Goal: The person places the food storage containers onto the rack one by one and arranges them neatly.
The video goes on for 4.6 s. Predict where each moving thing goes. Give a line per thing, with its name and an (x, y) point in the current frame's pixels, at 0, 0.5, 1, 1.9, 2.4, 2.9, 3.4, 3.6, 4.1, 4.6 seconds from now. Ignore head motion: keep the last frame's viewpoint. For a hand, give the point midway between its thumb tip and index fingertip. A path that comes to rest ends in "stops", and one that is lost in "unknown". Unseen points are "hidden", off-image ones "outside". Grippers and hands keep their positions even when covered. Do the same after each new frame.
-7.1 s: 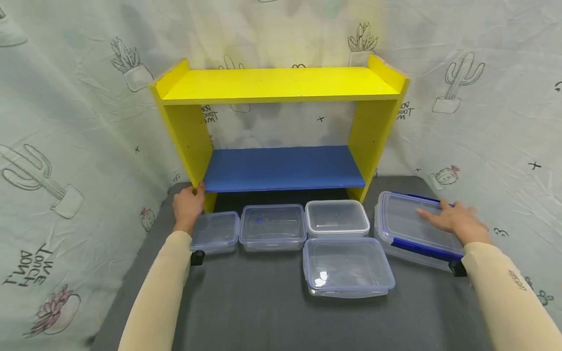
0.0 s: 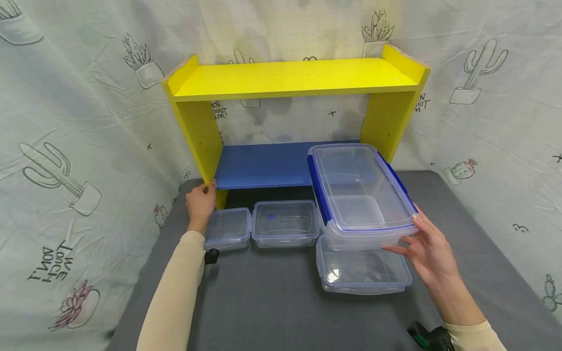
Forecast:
large clear container with dark blue clips: (360, 195) (342, 186) (324, 176) (298, 165) (285, 161) (280, 160) (269, 158) (263, 158) (249, 157) (244, 155)
right hand: (408, 209) (385, 196) (365, 184) (332, 171) (318, 166) (314, 169) (299, 166) unknown

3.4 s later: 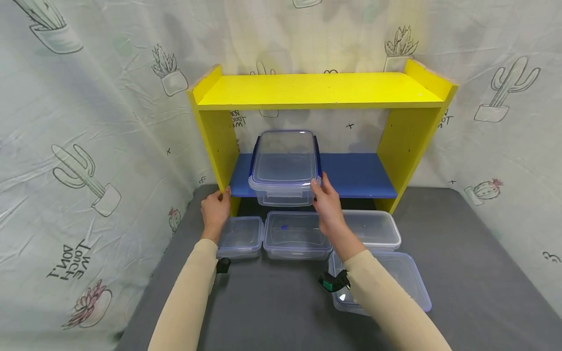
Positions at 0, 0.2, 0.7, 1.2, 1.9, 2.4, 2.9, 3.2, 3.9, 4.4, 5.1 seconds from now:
large clear container with dark blue clips: (285, 167) (280, 166) (266, 166) (260, 163) stops

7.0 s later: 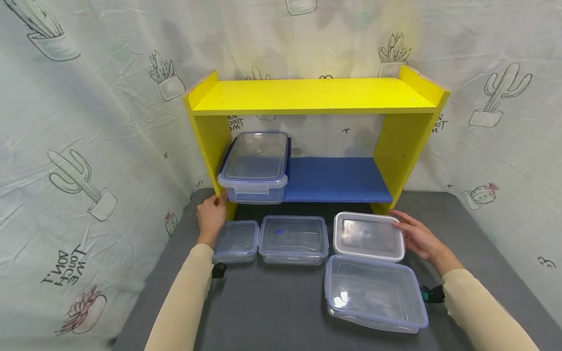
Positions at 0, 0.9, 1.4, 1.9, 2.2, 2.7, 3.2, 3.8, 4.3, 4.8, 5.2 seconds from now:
small clear container with white-rimmed lid: (369, 237) (366, 225) (351, 213) (341, 193) (338, 187) (333, 186) (328, 181) (317, 173) (313, 170) stops
right hand: (390, 217) (391, 209) (381, 202) (373, 190) (368, 187) (356, 185) (340, 184) (325, 175) (319, 170) (317, 169) (327, 166)

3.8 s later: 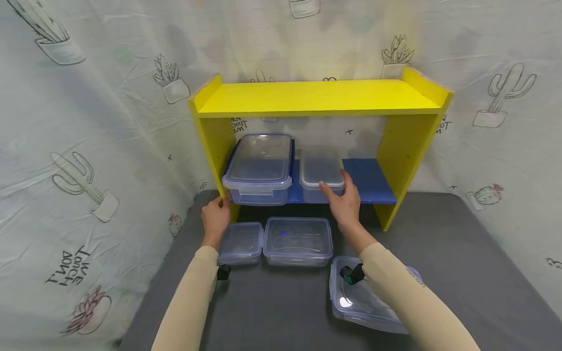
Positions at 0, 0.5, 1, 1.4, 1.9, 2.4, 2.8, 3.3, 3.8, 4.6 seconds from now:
medium clear container with light blue lid: (379, 294) (379, 294) (379, 294) (379, 294) (379, 294) (379, 294) (379, 294) (382, 295) (383, 295) (380, 309)
right hand: (330, 176) (323, 171) (321, 170) (331, 168) (345, 181) (366, 236) (387, 258) (393, 276) (394, 272) (413, 289)

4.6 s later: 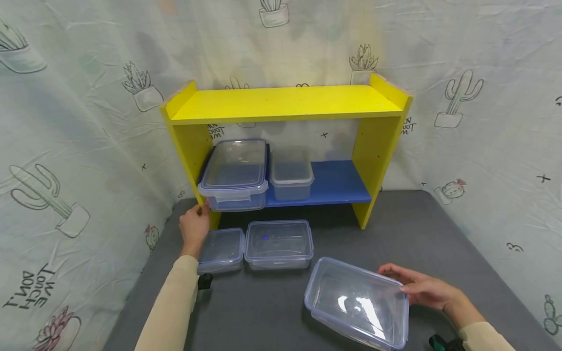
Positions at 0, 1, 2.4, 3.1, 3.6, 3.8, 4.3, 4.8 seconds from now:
medium clear container with light blue lid: (357, 303) (361, 312) (356, 221) (349, 201) (345, 189) (345, 189) (344, 189) (342, 181)
right hand: (387, 282) (387, 298) (387, 228) (375, 204) (372, 194) (379, 197) (350, 202) (343, 196)

